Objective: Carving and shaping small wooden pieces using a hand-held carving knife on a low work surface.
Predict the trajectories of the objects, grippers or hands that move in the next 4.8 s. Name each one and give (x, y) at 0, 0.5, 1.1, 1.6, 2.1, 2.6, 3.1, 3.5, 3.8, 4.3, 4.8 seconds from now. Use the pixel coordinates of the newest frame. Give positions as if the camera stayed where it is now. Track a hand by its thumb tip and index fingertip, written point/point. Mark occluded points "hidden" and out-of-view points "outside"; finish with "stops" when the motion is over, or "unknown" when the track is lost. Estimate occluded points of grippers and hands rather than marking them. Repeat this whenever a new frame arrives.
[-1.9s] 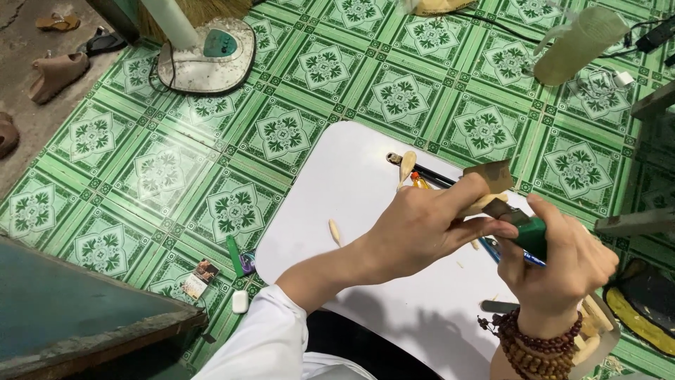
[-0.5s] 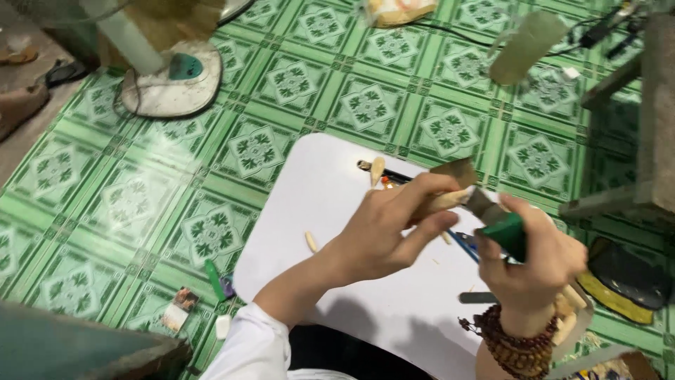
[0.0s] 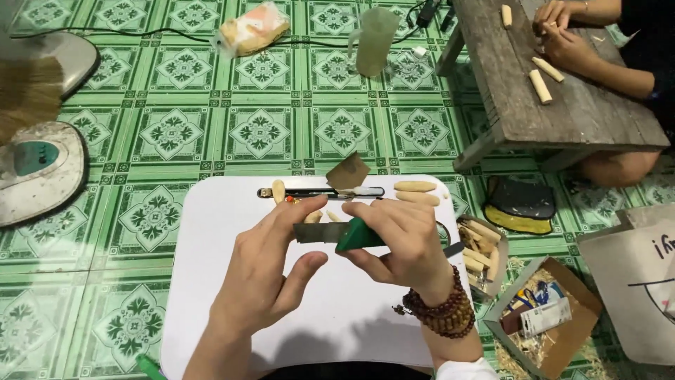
green-handled utility knife: (352, 234) (352, 236) (353, 238) (366, 233) (360, 235) (359, 234) (364, 229) (362, 231) (363, 233) (396, 221) (358, 236)
left hand: (323, 252)/(322, 201) (322, 248)/(317, 211) (327, 247)/(322, 203) (336, 244)/(328, 195) (325, 237)/(319, 198) (329, 245)/(319, 195) (330, 236)/(319, 198) (332, 249)/(322, 200) (332, 249)/(324, 198) (317, 238)/(308, 195) (324, 254)/(308, 190)
right hand: (343, 247)/(349, 206) (344, 252)/(348, 206) (347, 255)/(350, 209) (360, 248)/(361, 206) (348, 252)/(361, 201) (344, 250)/(358, 204) (349, 244)/(363, 196) (348, 249)/(357, 204) (347, 249)/(356, 206) (376, 239)/(394, 193) (342, 251)/(352, 209)

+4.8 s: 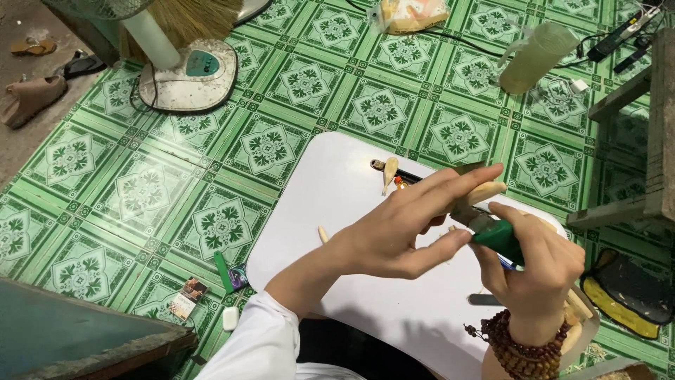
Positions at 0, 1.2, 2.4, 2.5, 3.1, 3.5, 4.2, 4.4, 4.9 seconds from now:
green-handled utility knife: (495, 233) (495, 231) (508, 223) (507, 222) (526, 221) (497, 224) (487, 226) (493, 228) (541, 219)
pale tapered wooden stick: (481, 193) (481, 195) (471, 196) (494, 186) (457, 177) (481, 184) (465, 184) (469, 194) (447, 203)
left hand: (469, 233)/(494, 167) (473, 221)/(491, 182) (482, 224)/(496, 169) (480, 220)/(499, 163) (472, 203)/(483, 166) (473, 210)/(492, 173) (451, 196)/(483, 176) (458, 231)/(496, 180) (467, 212)/(487, 196)
right hand: (474, 240)/(496, 207) (478, 241)/(515, 200) (487, 224)/(522, 193) (488, 224)/(518, 194) (507, 225)/(533, 198) (478, 222)/(504, 199) (466, 235)/(483, 202) (474, 240)/(490, 203) (511, 220)/(542, 188)

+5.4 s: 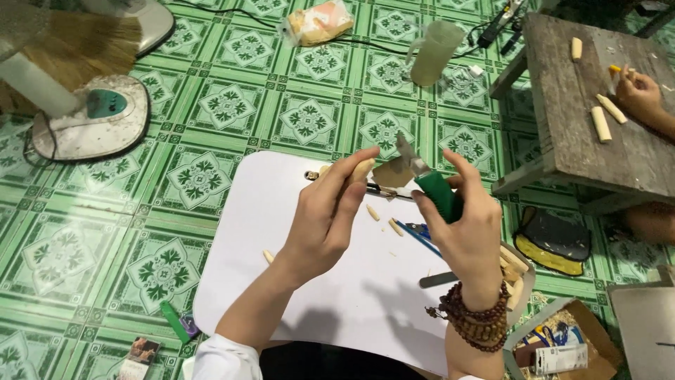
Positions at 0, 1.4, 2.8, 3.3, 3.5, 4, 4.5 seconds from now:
green-handled utility knife: (430, 184) (419, 211) (417, 217) (429, 210) (459, 205) (413, 220) (445, 210)
pale tapered wooden stick: (359, 172) (375, 187) (396, 197) (387, 207) (380, 189) (381, 189) (375, 191)
left hand: (354, 179)/(375, 151) (391, 229)/(393, 164) (386, 226)/(395, 180) (397, 221)/(395, 203) (385, 221)/(394, 171) (382, 230)/(380, 160) (386, 212)/(380, 174)
right hand: (418, 193)/(446, 154) (409, 224)/(424, 179) (408, 226)/(420, 196) (417, 209)/(429, 179) (437, 213)/(462, 174) (403, 233)/(410, 191) (425, 219)/(456, 177)

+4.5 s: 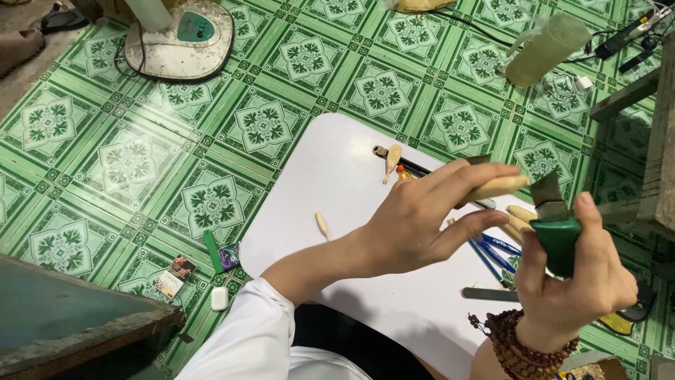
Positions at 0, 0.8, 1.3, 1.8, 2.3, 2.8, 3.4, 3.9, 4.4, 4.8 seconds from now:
green-handled utility knife: (556, 231) (508, 239) (516, 239) (518, 242) (508, 240) (510, 232) (516, 242) (512, 242) (548, 251) (534, 247)
pale tapered wooden stick: (494, 188) (505, 192) (511, 196) (498, 199) (498, 201) (498, 185) (508, 200) (504, 202) (496, 220) (498, 202)
left hand: (498, 214)/(508, 171) (488, 231)/(523, 174) (491, 223)/(517, 179) (480, 217)/(521, 176) (485, 236)/(510, 186) (490, 230)/(511, 157) (490, 228)/(510, 186) (475, 223)/(514, 187) (493, 231)/(517, 203) (488, 218)/(524, 179)
right hand: (528, 234)/(582, 198) (494, 244)/(519, 206) (501, 249)/(540, 203) (505, 250)/(535, 208) (493, 251)/(526, 204) (494, 242)/(526, 202) (500, 253)/(542, 210) (498, 248)/(529, 209) (529, 254)/(582, 222) (516, 248)/(552, 217)

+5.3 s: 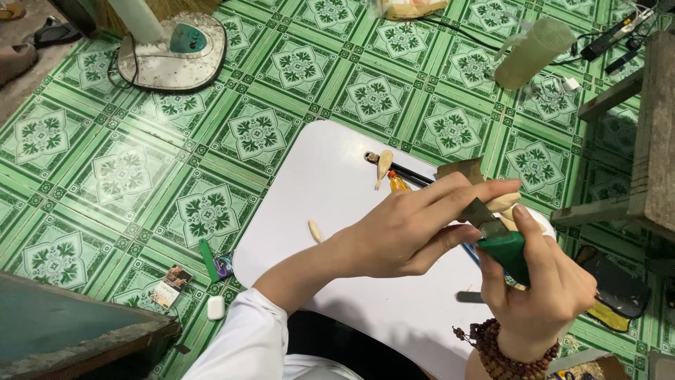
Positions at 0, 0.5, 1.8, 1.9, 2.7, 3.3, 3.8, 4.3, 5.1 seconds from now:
green-handled utility knife: (502, 244) (545, 244) (509, 219) (503, 217) (500, 257) (494, 250) (503, 245) (498, 237) (483, 230)
pale tapered wooden stick: (498, 204) (474, 195) (420, 238) (414, 230) (477, 203) (492, 209) (488, 210) (487, 197) (464, 189)
left hand: (474, 230)/(507, 183) (472, 211)/(498, 175) (421, 250)/(438, 232) (417, 238)/(432, 225) (458, 219)/(492, 184) (473, 246)/(511, 188) (481, 239)/(501, 193) (478, 228)/(498, 181) (463, 222)/(479, 173)
right hand: (488, 250)/(518, 211) (520, 242)/(560, 212) (492, 231)/(512, 200) (487, 230)/(507, 198) (491, 277)/(500, 225) (486, 262)/(506, 217) (491, 259)/(530, 211) (487, 248)/(517, 202) (472, 244)/(504, 199)

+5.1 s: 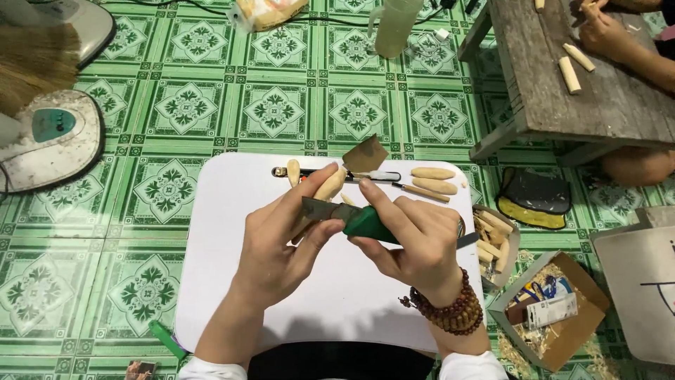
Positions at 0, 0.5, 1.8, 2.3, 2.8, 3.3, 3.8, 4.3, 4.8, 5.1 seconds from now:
green-handled utility knife: (360, 221) (375, 217) (362, 213) (397, 200) (436, 191) (443, 191) (401, 194) (368, 213) (371, 216) (385, 218)
pale tapered wooden stick: (325, 192) (341, 192) (330, 188) (308, 192) (372, 196) (379, 207) (356, 187) (326, 179) (336, 183) (321, 204)
left hand: (338, 222)/(331, 173) (354, 220)/(343, 178) (342, 214)/(330, 176) (307, 203)/(310, 182) (344, 209)/(331, 190) (312, 182)/(314, 154) (343, 205)/(360, 166) (323, 220)/(324, 153) (344, 210)/(329, 167) (336, 215)/(331, 184)
right hand: (356, 237)/(366, 185) (367, 233)/(382, 184) (354, 228)/(369, 179) (366, 212)/(370, 186) (392, 201)/(393, 189) (404, 204)/(400, 196) (380, 226)/(400, 162) (361, 227)/(366, 185) (365, 229)/(377, 178) (372, 231)/(399, 177)

